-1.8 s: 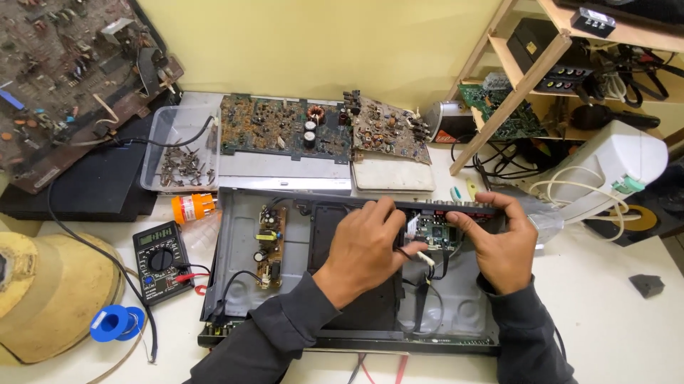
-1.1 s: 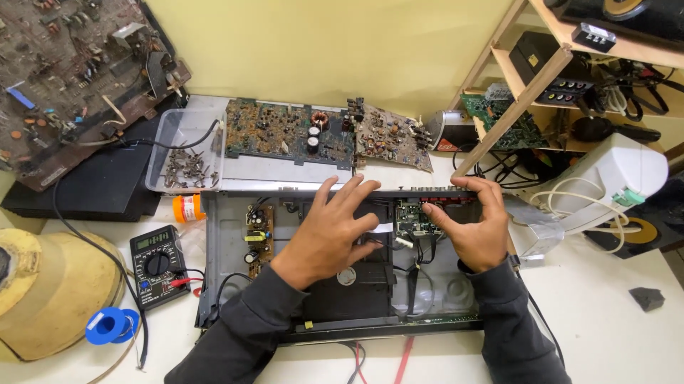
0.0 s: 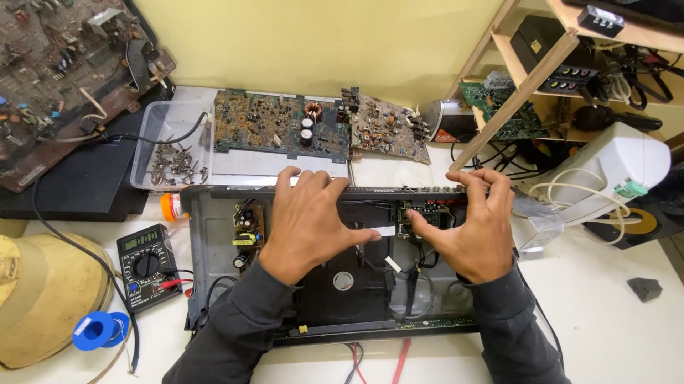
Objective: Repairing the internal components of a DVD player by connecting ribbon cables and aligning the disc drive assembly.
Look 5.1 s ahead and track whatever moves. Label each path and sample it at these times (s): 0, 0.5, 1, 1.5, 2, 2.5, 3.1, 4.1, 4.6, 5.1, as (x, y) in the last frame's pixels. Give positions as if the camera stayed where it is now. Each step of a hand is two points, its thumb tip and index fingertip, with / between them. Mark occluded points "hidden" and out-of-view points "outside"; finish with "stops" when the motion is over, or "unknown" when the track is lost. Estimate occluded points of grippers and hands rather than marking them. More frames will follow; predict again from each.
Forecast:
left hand: (375, 236)/(345, 187) (386, 246)/(349, 191) (387, 250)/(352, 193) (387, 248)/(351, 192) (386, 247)/(352, 189) (387, 248)/(350, 194) (387, 251)/(351, 194) (387, 248)/(351, 194) stops
right hand: (410, 215)/(452, 179) (417, 227)/(454, 183) (418, 228)/(453, 192) (420, 226)/(444, 195) (419, 227)/(441, 187) (416, 227)/(440, 190) (418, 229)/(441, 195) (420, 228)/(438, 194) (419, 227)/(439, 194) (421, 222)/(437, 182)

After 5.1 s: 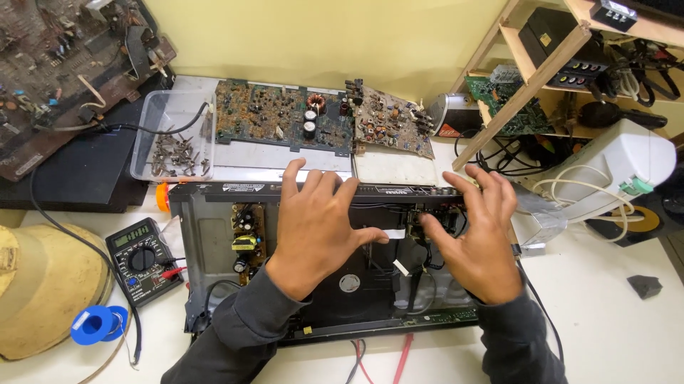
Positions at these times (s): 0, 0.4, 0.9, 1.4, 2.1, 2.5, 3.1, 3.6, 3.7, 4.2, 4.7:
white flat ribbon cable: (394, 234) (392, 231) (393, 233) (419, 224) (416, 223) (410, 230) (415, 237) (420, 229) (420, 227) hidden hidden
left hand: (390, 241)/(353, 186) (390, 240)/(351, 182) (389, 238)/(352, 184) (402, 226)/(353, 188) (400, 219)/(349, 193) (396, 214)/(349, 193) (396, 215)/(349, 191) (396, 214)/(348, 193) (396, 215)/(349, 194) (390, 207)/(349, 190) (360, 198)/(351, 194)
right hand: (427, 218)/(444, 178) (426, 260)/(427, 244) (398, 241)/(397, 222) (415, 243)/(417, 234) (417, 237)/(432, 210) (414, 269)/(414, 239) (420, 252)/(416, 232) (422, 232)/(421, 223) (422, 230)/(420, 221) (418, 225)/(417, 225) (417, 227)/(418, 229)

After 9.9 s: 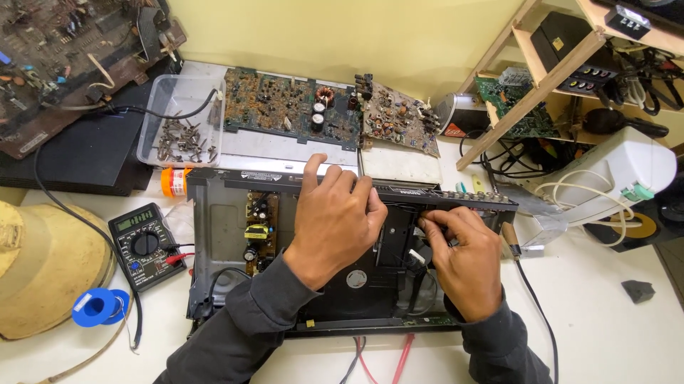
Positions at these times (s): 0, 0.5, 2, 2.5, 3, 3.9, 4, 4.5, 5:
black cable with white connector: (401, 257) (401, 257) (401, 257) (401, 257) (401, 257) (378, 213) (380, 207) (387, 191) (385, 193)
left hand: (375, 192)/(365, 193) (370, 187)/(362, 191) (384, 217)/(377, 192) (347, 225)/(368, 201) (325, 219)/(343, 183) (327, 220)/(337, 180) (327, 220)/(336, 180) (347, 235)/(358, 196) (342, 235)/(350, 195)
right hand: (424, 222)/(424, 217) (425, 224)/(427, 219) (457, 201)/(466, 183) (462, 195)/(470, 178) (459, 200)/(461, 187) (403, 228)/(399, 221) (408, 223)/(402, 215) (418, 189)/(411, 187) (418, 196)/(412, 192)

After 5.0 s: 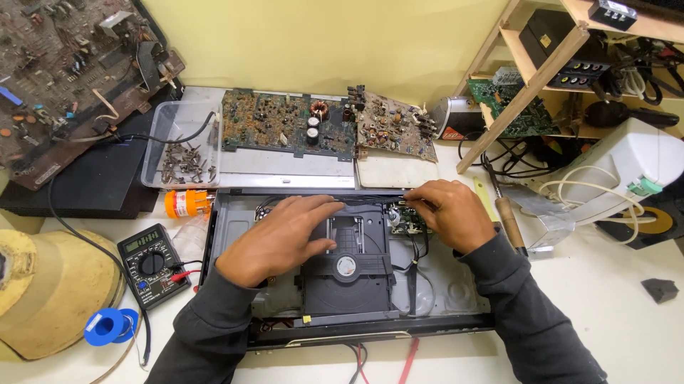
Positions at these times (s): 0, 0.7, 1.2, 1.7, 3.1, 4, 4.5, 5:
black cable with white connector: (376, 202) (372, 200) (371, 199) (376, 200) (377, 202) (389, 205) (392, 206) (399, 205)
left hand: (333, 247)/(339, 206) (329, 247)/(333, 205) (332, 248)/(335, 205) (357, 218)/(365, 192) (345, 199)/(354, 197) (384, 223)/(387, 217) (388, 222)/(392, 217) (387, 221)/(397, 214)
right hand: (411, 202)/(405, 199) (406, 200)/(406, 203) (407, 203)/(405, 203) (405, 201)/(403, 200) (405, 209)/(400, 192) (422, 214)/(407, 217) stops

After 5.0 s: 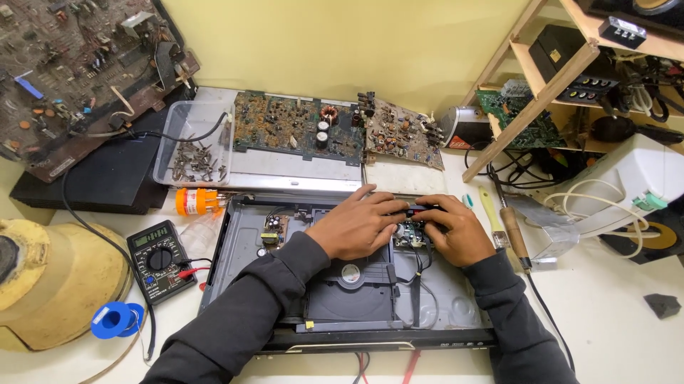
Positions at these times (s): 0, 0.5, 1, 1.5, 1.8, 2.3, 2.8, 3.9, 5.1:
left hand: (396, 227)/(405, 220) (394, 229)/(401, 222) (393, 231)/(404, 220) (390, 232)/(405, 224) (392, 238)/(407, 233) (393, 239)/(407, 229) (394, 239)/(408, 225) (393, 243)/(412, 237) (386, 219)/(403, 213)
right hand: (430, 221)/(415, 219) (428, 224)/(415, 219) (418, 217)/(411, 211) (426, 243)/(422, 240) (425, 235)/(417, 225) (436, 233)/(430, 222) (439, 243)/(429, 233) (424, 238)/(417, 232) (419, 217)/(420, 215)

